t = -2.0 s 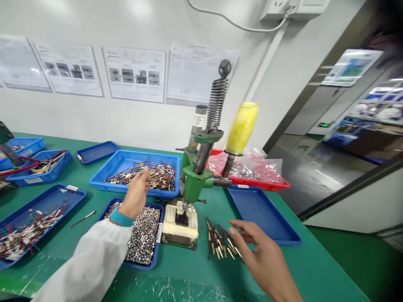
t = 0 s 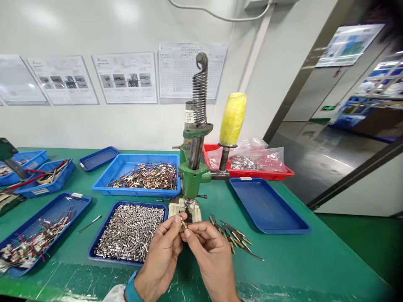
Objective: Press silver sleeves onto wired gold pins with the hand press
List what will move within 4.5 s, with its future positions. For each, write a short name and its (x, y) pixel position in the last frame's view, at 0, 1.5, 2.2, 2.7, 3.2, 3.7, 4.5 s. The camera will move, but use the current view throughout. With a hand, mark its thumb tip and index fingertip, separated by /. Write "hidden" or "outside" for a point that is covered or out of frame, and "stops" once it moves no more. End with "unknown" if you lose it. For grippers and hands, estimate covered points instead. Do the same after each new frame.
wired gold pin: (184, 226) (187, 203) (181, 197) hidden hidden hidden hidden
wired gold pin: hidden hidden hidden (213, 219) (216, 208) (183, 224) (185, 223)
left hand: (182, 219)/(184, 214) (187, 202)/(192, 203) (178, 188)/(178, 190) (155, 201)/(160, 196) (170, 209)/(170, 211) (178, 213)/(182, 219) (181, 218)/(186, 217)
right hand: (184, 230)/(185, 232) (234, 141)/(251, 121) (243, 170)/(250, 153) (215, 219)/(211, 224) (215, 209)/(215, 208) (186, 227)/(186, 225) (187, 224)/(185, 228)

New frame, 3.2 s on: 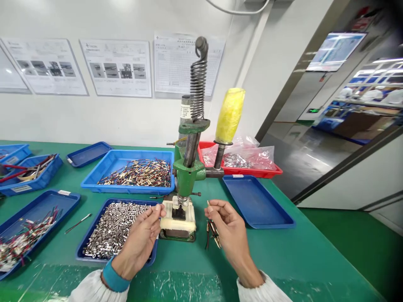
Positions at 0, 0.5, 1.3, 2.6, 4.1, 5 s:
wired gold pin: (209, 205) (177, 222) (178, 221) (178, 204) hidden hidden
left hand: (163, 207)/(164, 208) (171, 210)/(176, 217) (175, 216)/(180, 215) (184, 197)/(187, 203) (148, 170)/(151, 174) (144, 203)/(143, 193)
right hand: (208, 206)/(208, 205) (180, 225)/(180, 223) (181, 222)/(178, 225) (199, 220)/(196, 221) (211, 219)/(211, 219) (204, 229)/(200, 233)

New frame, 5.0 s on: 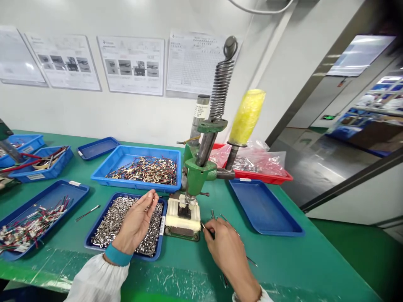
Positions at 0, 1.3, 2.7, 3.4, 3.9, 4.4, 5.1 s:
wired gold pin: (204, 226) hidden (181, 225) (179, 225) (181, 223) (182, 222) (185, 226)
left hand: (151, 199)/(151, 189) (154, 202)/(160, 205) (172, 209)/(178, 224) (181, 214)/(179, 232) (183, 216)/(185, 225) (182, 218)/(182, 216) (185, 218)/(190, 221)
right hand: (210, 229)/(206, 234) (214, 236)/(207, 240) (184, 230)/(180, 225) (183, 229)/(178, 222) (184, 229)/(178, 220) (184, 231)/(181, 229) (187, 234)/(183, 233)

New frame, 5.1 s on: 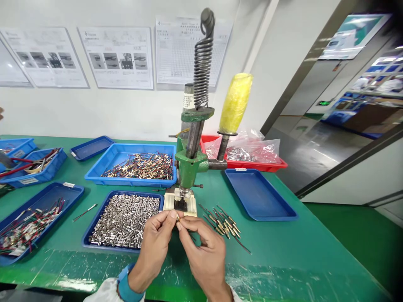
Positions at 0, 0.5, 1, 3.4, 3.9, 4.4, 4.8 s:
wired gold pin: (179, 219) (182, 210) (182, 192) (168, 194) (158, 167) hidden hidden
wired gold pin: hidden hidden (211, 245) hidden hidden (213, 238) (205, 233)
left hand: (178, 211)/(185, 214) (181, 207)/(185, 205) (184, 187)/(185, 197) (165, 192)/(168, 190) (159, 172)/(159, 170) (143, 175)/(144, 169) (159, 194)/(160, 209)
right hand: (181, 226)/(177, 226) (189, 224)/(185, 216) (219, 209)/(217, 203) unknown

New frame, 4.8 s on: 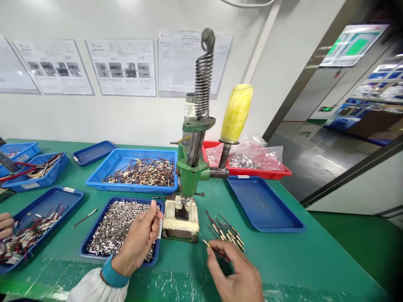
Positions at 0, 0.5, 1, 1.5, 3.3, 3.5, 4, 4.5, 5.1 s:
wired gold pin: (207, 244) (187, 234) (183, 232) (184, 231) (161, 190) hidden hidden hidden hidden
wired gold pin: hidden hidden hidden hidden hidden hidden (210, 215) (221, 200) (185, 224)
left hand: (160, 201)/(160, 218) (174, 220)/(180, 227) (182, 226)/(188, 227) (185, 226)/(188, 221) (158, 183)/(163, 180) (150, 170)/(148, 166) (157, 198)/(160, 207) (162, 208)/(165, 211) (171, 211)/(179, 223)
right hand: (211, 249)/(208, 247) (192, 238)/(188, 239) (188, 237)/(183, 239) (189, 237)/(184, 234) (239, 217)/(242, 206) (232, 224)/(230, 220) (213, 219)/(210, 222) (219, 201)/(216, 198) (186, 228)/(187, 229)

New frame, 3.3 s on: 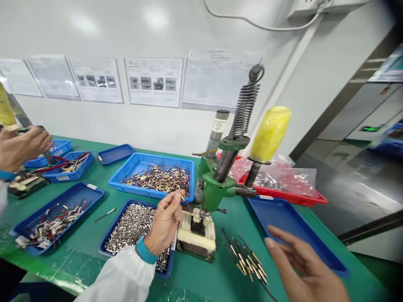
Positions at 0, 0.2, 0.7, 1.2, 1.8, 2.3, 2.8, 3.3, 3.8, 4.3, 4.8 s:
hand press lever with yellow handle: (270, 134) (270, 134) (270, 134) (270, 134) (270, 134) (270, 134) (270, 134) (270, 134) (272, 134) (298, 140) (272, 133)
wired gold pin: hidden hidden (228, 234) (243, 220) (208, 240) (198, 237) (204, 239) (204, 218) (206, 214) (204, 213) (187, 208)
left hand: (182, 191)/(184, 190) (171, 177)/(169, 173) (176, 207)/(178, 216) (183, 218)/(184, 221) (192, 223)/(198, 236) (196, 231)/(195, 228) (204, 237)/(204, 232) (211, 209)/(211, 216) (204, 215)/(208, 213) (207, 214)/(209, 213) (185, 206)/(190, 204)
right hand: (268, 243)/(270, 231) (257, 249)/(253, 244) (232, 239)/(228, 242) (242, 220)/(238, 216) (209, 244)/(209, 245) (198, 243)/(197, 244) (202, 244)/(202, 248) (230, 243)/(226, 238) (265, 128)/(291, 102) (284, 141)/(322, 98) (252, 239)/(253, 229)

